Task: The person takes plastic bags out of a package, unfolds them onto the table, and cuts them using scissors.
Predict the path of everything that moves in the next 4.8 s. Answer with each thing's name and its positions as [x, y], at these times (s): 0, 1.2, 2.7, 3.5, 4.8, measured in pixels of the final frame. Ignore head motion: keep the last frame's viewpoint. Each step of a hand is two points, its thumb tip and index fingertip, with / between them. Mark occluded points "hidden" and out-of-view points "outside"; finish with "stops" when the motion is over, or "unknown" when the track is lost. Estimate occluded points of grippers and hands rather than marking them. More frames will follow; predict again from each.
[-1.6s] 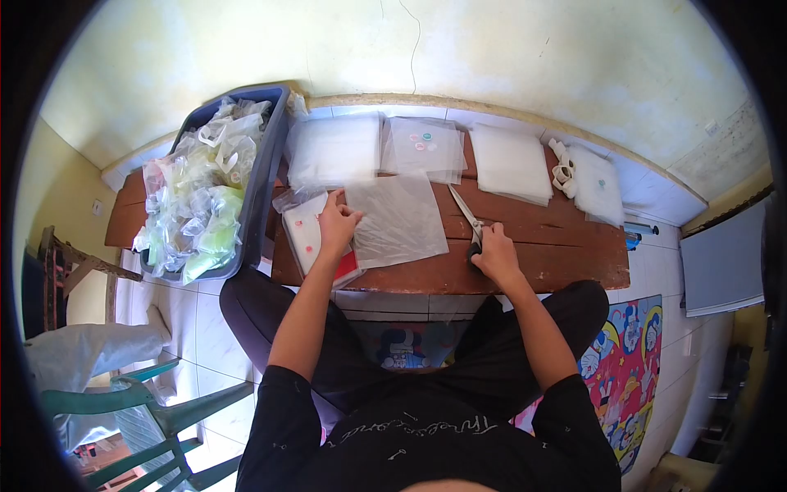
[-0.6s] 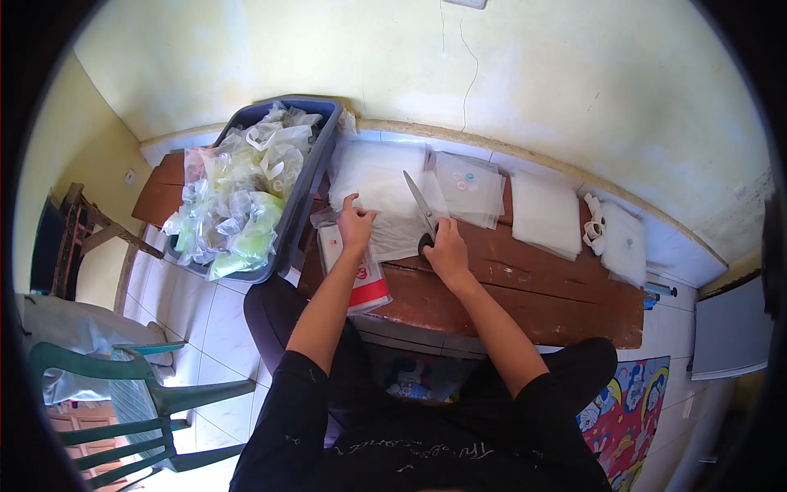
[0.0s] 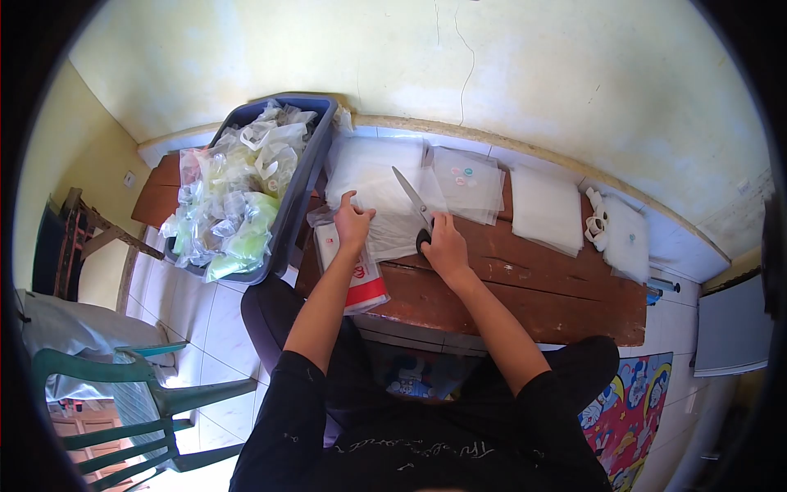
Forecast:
black-handled scissors: [425, 215] [475, 236] [484, 284] [482, 274] [480, 267]
clear plastic bag sheet: [392, 216] [407, 216] stops
left hand: [373, 212]/[354, 193] [438, 220]/[431, 195] [446, 220]/[436, 194] stops
right hand: [427, 240]/[435, 216] [477, 261]/[486, 240] [491, 308]/[496, 296] [486, 296]/[492, 286] [483, 289]/[490, 275]

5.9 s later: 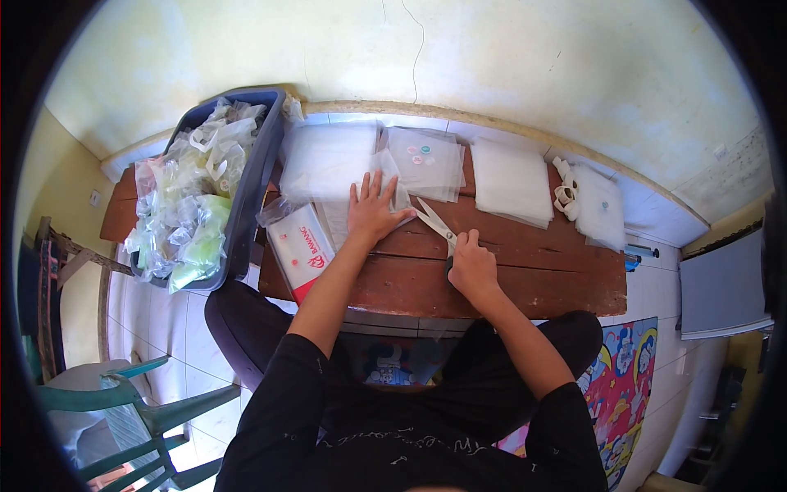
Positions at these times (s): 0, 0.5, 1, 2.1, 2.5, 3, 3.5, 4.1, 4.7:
black-handled scissors: [450, 237] [442, 230] [445, 240] [444, 246] [441, 239] [442, 245] [435, 229] [445, 241] [442, 237]
right hand: [460, 257]/[464, 246] [451, 250]/[456, 240] [455, 259]/[458, 250] [453, 266]/[457, 256] [447, 257]/[454, 246] [450, 267]/[455, 256] [442, 250]/[448, 237] [437, 269]/[458, 249] [439, 259]/[454, 245]

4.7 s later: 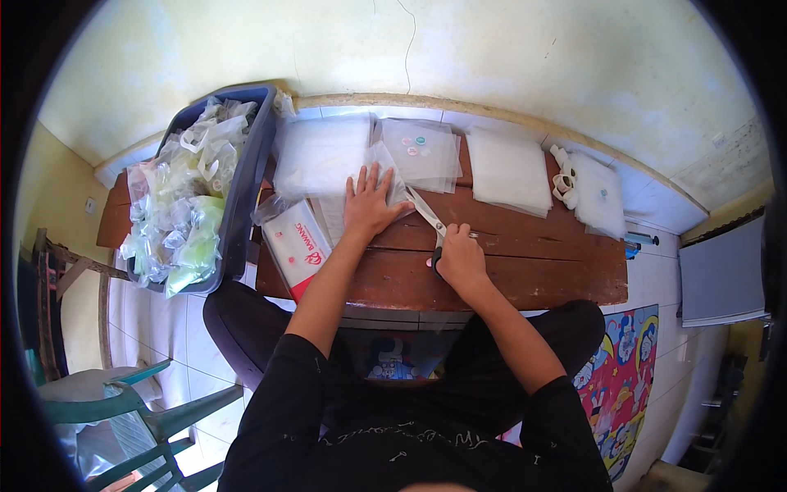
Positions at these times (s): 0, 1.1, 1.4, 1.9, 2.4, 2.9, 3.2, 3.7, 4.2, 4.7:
black-handled scissors: [440, 229] [442, 232] [438, 225] [433, 218] [430, 210] [427, 201] [425, 195] [426, 194] [421, 182] [417, 173]
right hand: [438, 251]/[452, 237] [434, 264]/[455, 241] [429, 256]/[450, 235] [424, 248]/[446, 227] [433, 224]/[443, 218] [433, 217]/[441, 206] [433, 216]/[440, 201] [421, 225]/[441, 200] [423, 205]/[436, 188] [420, 198]/[433, 178]

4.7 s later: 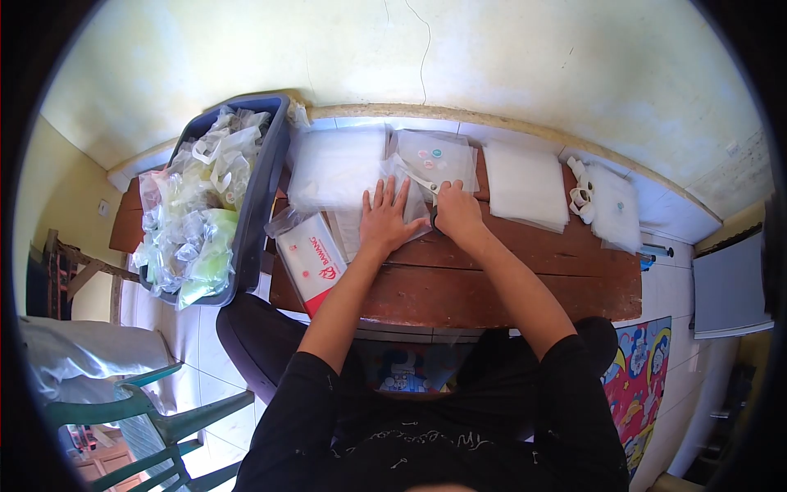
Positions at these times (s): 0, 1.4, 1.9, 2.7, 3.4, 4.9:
black-handled scissors: [433, 188] [485, 214] [488, 252] [484, 268] stops
clear plastic bag sheet: hidden [385, 211] [384, 216] [432, 218] [372, 192] [339, 169]
right hand: [436, 214]/[450, 193] [473, 242]/[494, 216] [485, 282]/[499, 260] [481, 240]/[503, 210] [419, 190]/[415, 174] [389, 219]/[386, 205]

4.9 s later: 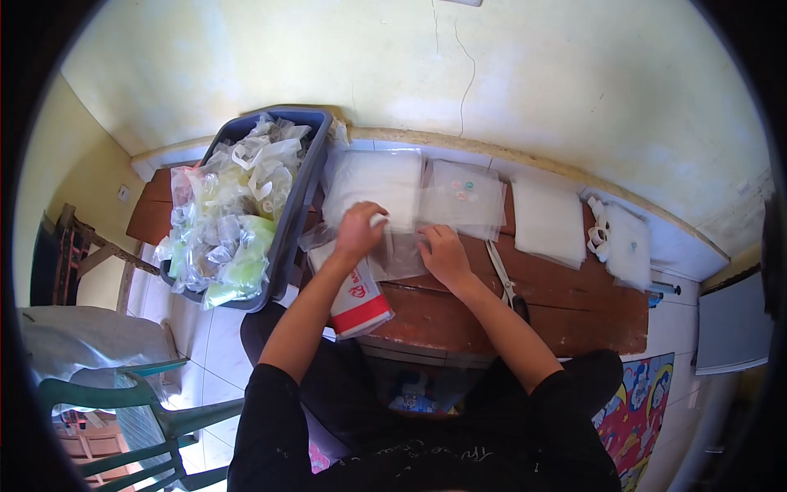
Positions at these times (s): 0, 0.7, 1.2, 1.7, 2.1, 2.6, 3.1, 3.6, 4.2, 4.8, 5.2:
clear plastic bag sheet: [401, 252] [419, 250] [447, 270] [450, 289] [457, 294] [467, 264] [545, 249] [545, 230] [545, 224] stops
left hand: [385, 225]/[383, 213] [418, 280]/[419, 277] [412, 249]/[422, 250] [424, 268]/[423, 269] [436, 280]/[438, 275] [438, 238]/[444, 240] [523, 248]/[520, 230] [525, 222]/[519, 194] [524, 221]/[520, 189] [535, 255]/[543, 233] [539, 247]/[543, 225]
right hand: [423, 246]/[421, 232] [437, 282]/[438, 273] [493, 269]/[490, 267] [493, 286]/[493, 286] [487, 293]/[493, 294] [525, 268]/[522, 264] [583, 235]/[581, 235] [572, 240]/[582, 224] [577, 235]/[581, 225] [563, 264]/[558, 232] [571, 245]/[565, 228]

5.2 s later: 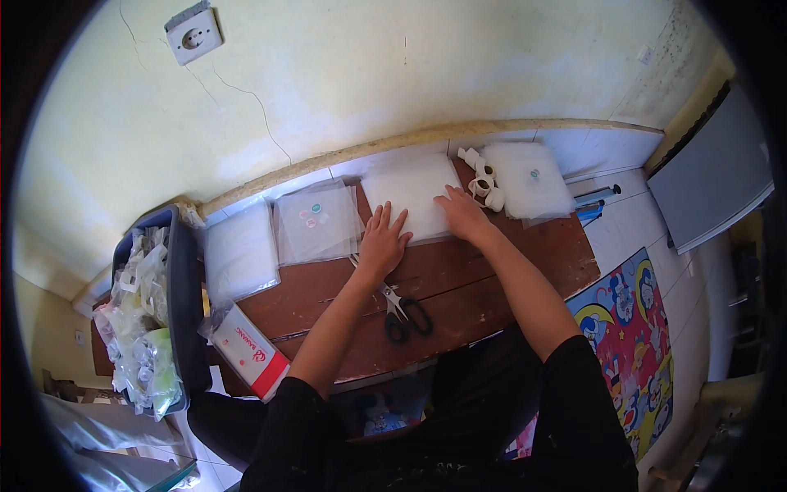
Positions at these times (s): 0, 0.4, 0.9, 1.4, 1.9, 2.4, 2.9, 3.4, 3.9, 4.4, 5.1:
red and white package of plastic bags: [250, 351] [250, 351] [243, 344] [263, 332] [292, 318] [321, 321] [327, 343] [327, 351] [324, 359] stops
left hand: [409, 235]/[404, 210] [384, 247]/[377, 231] [271, 356]/[267, 346] [259, 352]/[238, 340] [259, 339]/[258, 328] [287, 326]/[290, 318] [303, 337]/[308, 330] [301, 336]/[309, 336] [307, 341]/[307, 322] [311, 347]/[312, 336] [311, 347]/[314, 348]
right hand: [449, 213]/[436, 199] [401, 241]/[404, 234] [307, 333]/[306, 329] [261, 345]/[263, 330] [294, 344]/[292, 335] [313, 305]/[305, 284] [321, 313]/[315, 303] [311, 338]/[308, 329] [309, 333]/[310, 330] [308, 340]/[309, 334] [309, 319]/[311, 305]

